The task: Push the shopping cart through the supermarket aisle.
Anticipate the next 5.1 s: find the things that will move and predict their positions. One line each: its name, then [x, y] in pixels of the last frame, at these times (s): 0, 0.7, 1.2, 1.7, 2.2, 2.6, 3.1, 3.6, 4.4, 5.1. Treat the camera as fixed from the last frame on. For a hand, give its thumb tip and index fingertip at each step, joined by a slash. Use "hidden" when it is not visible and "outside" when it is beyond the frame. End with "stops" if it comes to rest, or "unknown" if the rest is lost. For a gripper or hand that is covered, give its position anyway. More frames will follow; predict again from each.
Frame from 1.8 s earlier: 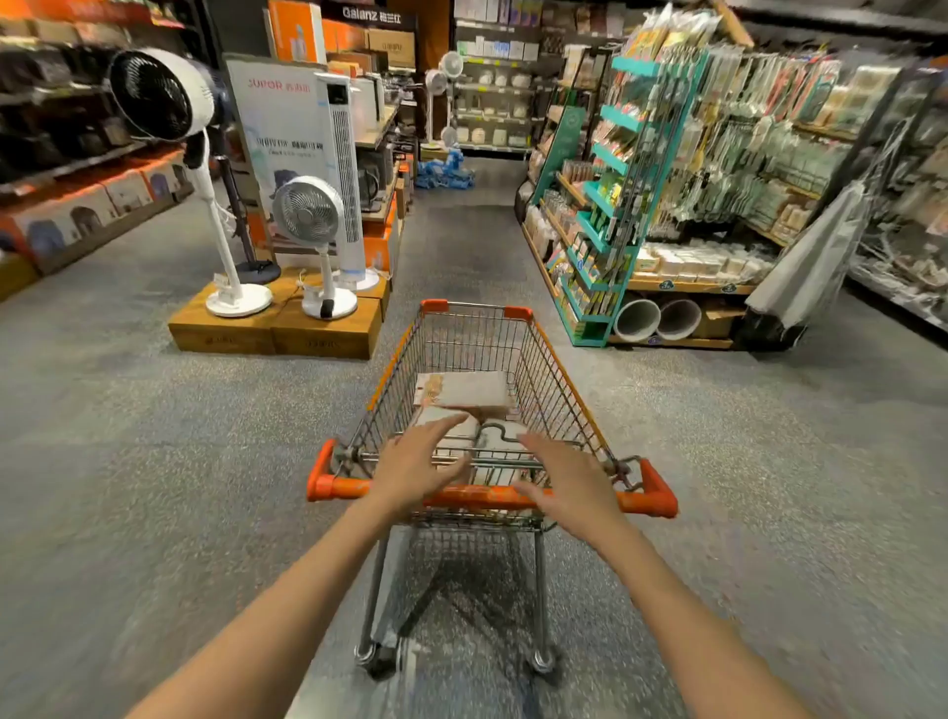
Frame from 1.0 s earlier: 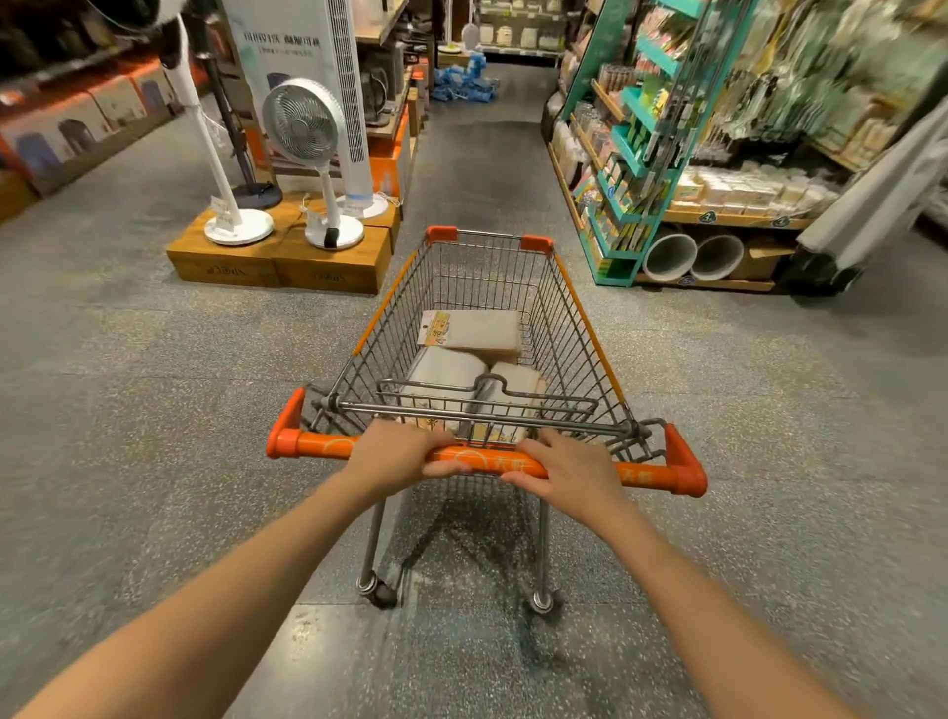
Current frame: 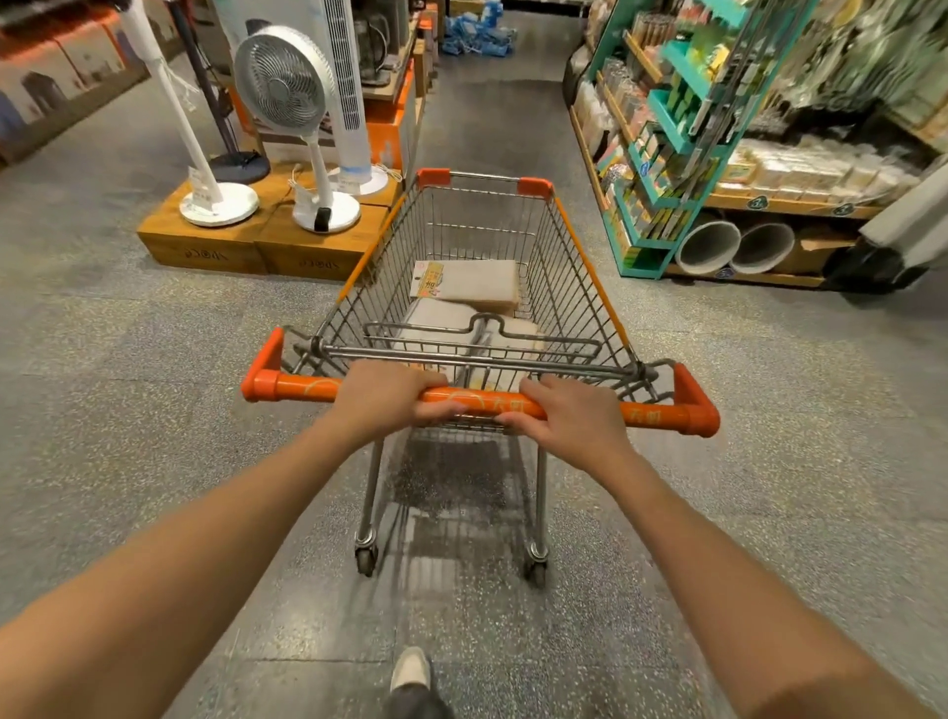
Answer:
orange-handled shopping cart: [480, 308] [466, 208] [468, 158] [474, 115] [474, 82] [476, 64] [480, 50] [486, 36] [484, 23] [485, 14]
left hand: [467, 408]/[440, 393] [458, 261]/[440, 265] [461, 187]/[441, 200] [475, 122]/[461, 146] [475, 72]/[466, 101] [477, 47]/[468, 75] [481, 27]/[473, 53] [487, 10]/[477, 34] outside/[475, 17] outside/[476, 1]
right hand: [500, 412]/[521, 393] [482, 268]/[500, 262] [480, 201]/[499, 204] [489, 133]/[503, 154] [488, 88]/[501, 108] [487, 66]/[501, 84] [490, 48]/[504, 60] [495, 33]/[506, 40] [492, 11]/[502, 18] outside/[500, 6]

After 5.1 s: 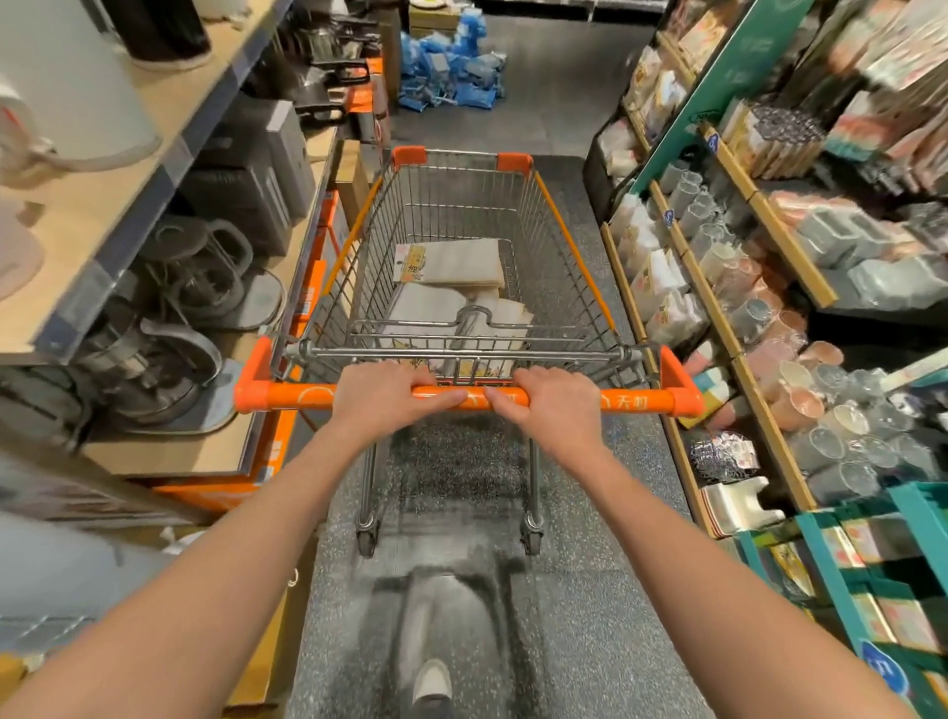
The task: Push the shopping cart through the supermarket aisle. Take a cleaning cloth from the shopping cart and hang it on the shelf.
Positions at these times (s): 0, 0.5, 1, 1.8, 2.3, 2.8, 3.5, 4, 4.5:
orange-handled shopping cart: [465, 297] [460, 258] [458, 217] [449, 173] [446, 163] [425, 169] stops
left hand: [467, 396]/[431, 398] [470, 303]/[429, 322] [481, 229]/[446, 248] [464, 138]/[439, 176] [445, 143]/[439, 147] [453, 124]/[456, 122] [495, 88]/[481, 77] [462, 69]/[442, 65] [437, 64]/[418, 59]
right hand: [485, 388]/[516, 383] [486, 302]/[511, 314] [492, 228]/[511, 247] [472, 159]/[490, 178] [457, 139]/[478, 146] [466, 124]/[467, 120] [508, 79]/[490, 73] [472, 62]/[456, 56] [446, 62]/[432, 60]

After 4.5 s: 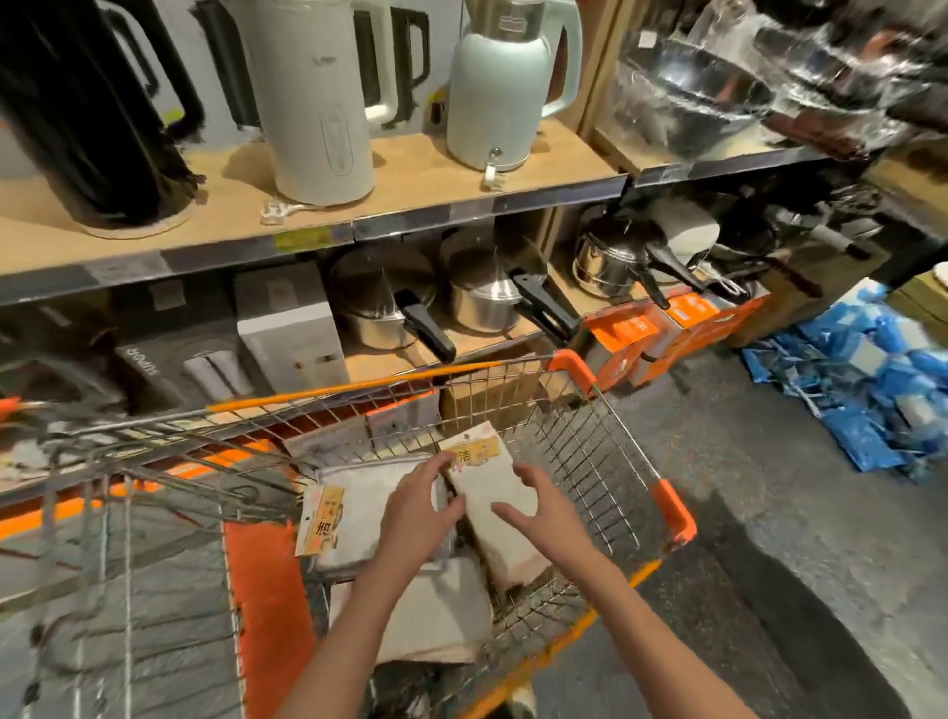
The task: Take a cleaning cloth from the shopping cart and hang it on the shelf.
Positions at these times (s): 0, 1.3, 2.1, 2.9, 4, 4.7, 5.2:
white cleaning cloth pack: [498, 501] [497, 522] [500, 526] [498, 527] [501, 527] [512, 497] [519, 443]
left hand: [462, 492]/[454, 449] [501, 463]/[454, 454] [493, 487]/[465, 458] [493, 487]/[461, 459] [497, 490]/[454, 468] [517, 448]/[456, 427] [511, 399]/[450, 362]
right hand: [490, 502]/[509, 463] [480, 468]/[489, 443] [485, 474]/[493, 436] [495, 480]/[485, 453] [495, 482]/[487, 452] [509, 450]/[501, 421] [528, 392]/[523, 351]

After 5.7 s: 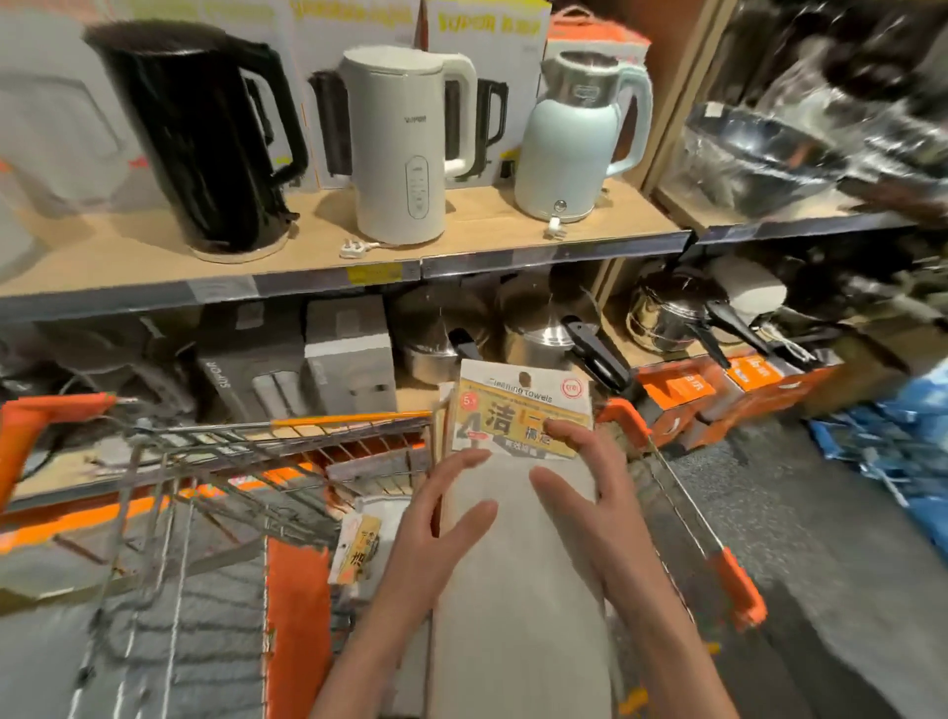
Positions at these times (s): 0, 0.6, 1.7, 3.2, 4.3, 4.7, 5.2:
left hand: [496, 508]/[492, 458] outside unknown
right hand: [535, 477]/[544, 421] outside unknown

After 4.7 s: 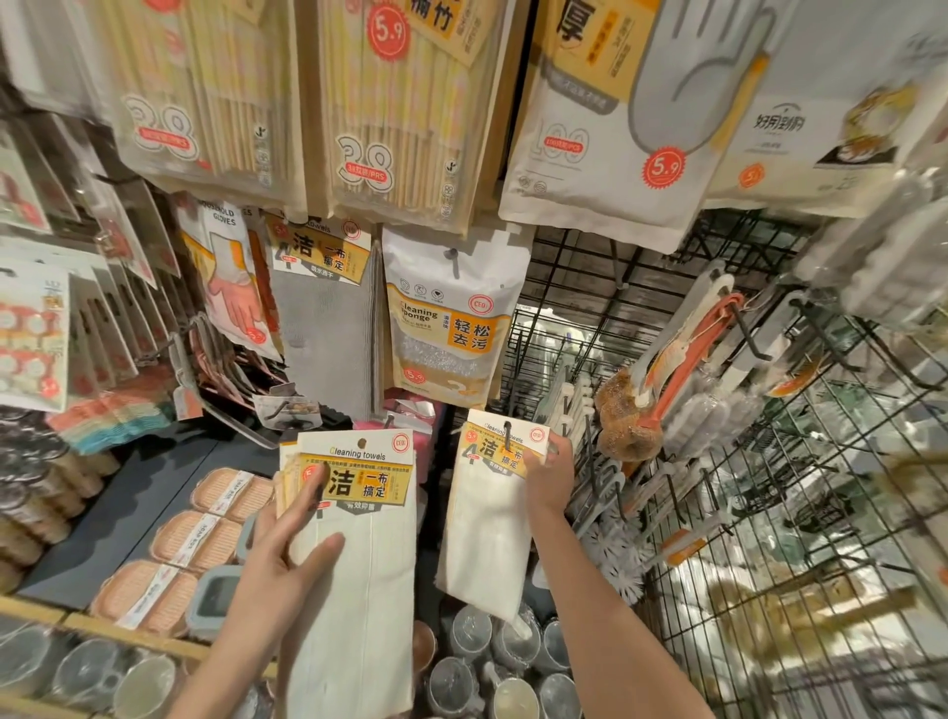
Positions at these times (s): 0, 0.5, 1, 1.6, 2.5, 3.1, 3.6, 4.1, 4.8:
white cleaning cloth pack: [492, 513] [488, 481] [487, 490] [487, 490] [487, 490] [487, 490] [487, 490] hidden hidden
white cleaning cloth pack: [353, 575] [328, 598] [307, 705] outside [461, 606] [484, 560] [502, 520] [486, 486] [481, 472]
white cleaning cloth pack: hidden hidden hidden hidden [362, 584] [353, 573] [356, 567] [346, 569] [368, 584]
left hand: [348, 535]/[326, 461] [354, 530]/[323, 453] [363, 548]/[317, 467] [371, 548]/[315, 470] [364, 533]/[325, 459] [338, 533]/[298, 456] [333, 524]/[289, 454] [329, 524]/[284, 451] [353, 532]/[314, 455]
right hand: [528, 455]/[542, 436] [518, 464]/[543, 432] [427, 486]/[434, 449] [437, 502]/[455, 461] [520, 500]/[532, 451] [530, 491]/[535, 449] [534, 485]/[524, 452] [508, 479]/[520, 442] [408, 493]/[411, 444]

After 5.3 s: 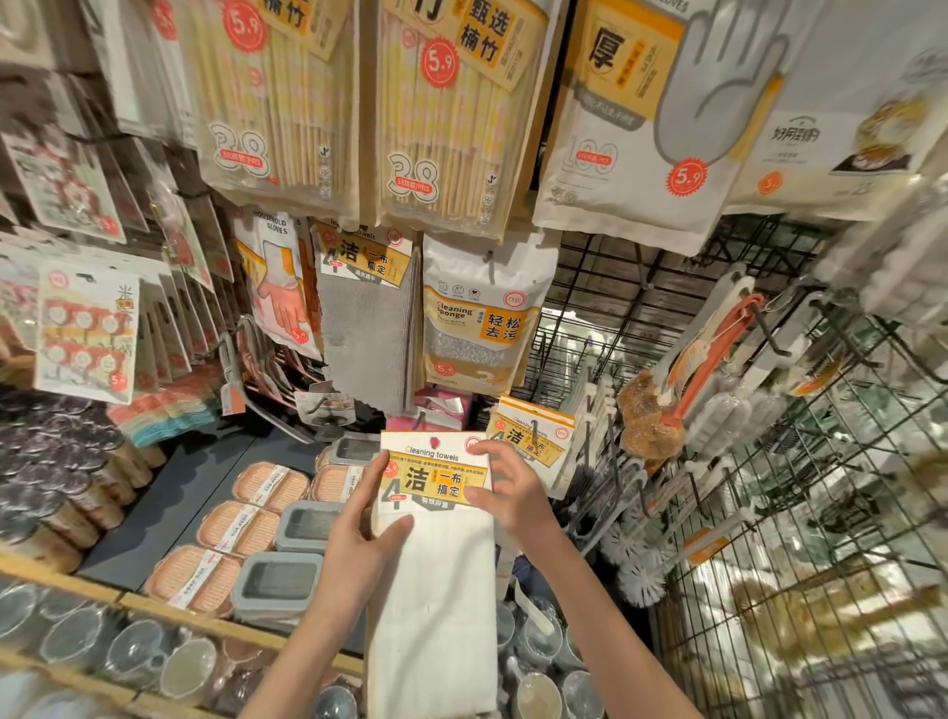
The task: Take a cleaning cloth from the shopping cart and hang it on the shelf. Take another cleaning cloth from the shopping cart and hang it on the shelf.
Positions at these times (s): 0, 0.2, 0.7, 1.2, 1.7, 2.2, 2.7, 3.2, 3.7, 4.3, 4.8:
white cleaning cloth pack: [434, 571] [462, 561] [511, 544] [516, 519] [514, 483] [517, 486] [531, 504] hidden hidden hidden hidden
left hand: [408, 522]/[392, 455] [410, 519]/[411, 475] [391, 511]/[396, 485] [378, 503]/[382, 478] [362, 494]/[368, 467] [356, 513]/[359, 487] [272, 662]/[223, 600] outside unknown
right hand: [467, 493]/[469, 459] [495, 494]/[497, 461] [550, 485]/[556, 463] [553, 483]/[553, 454] [551, 467]/[547, 435] [542, 474]/[550, 442] [387, 539]/[402, 476] outside unknown

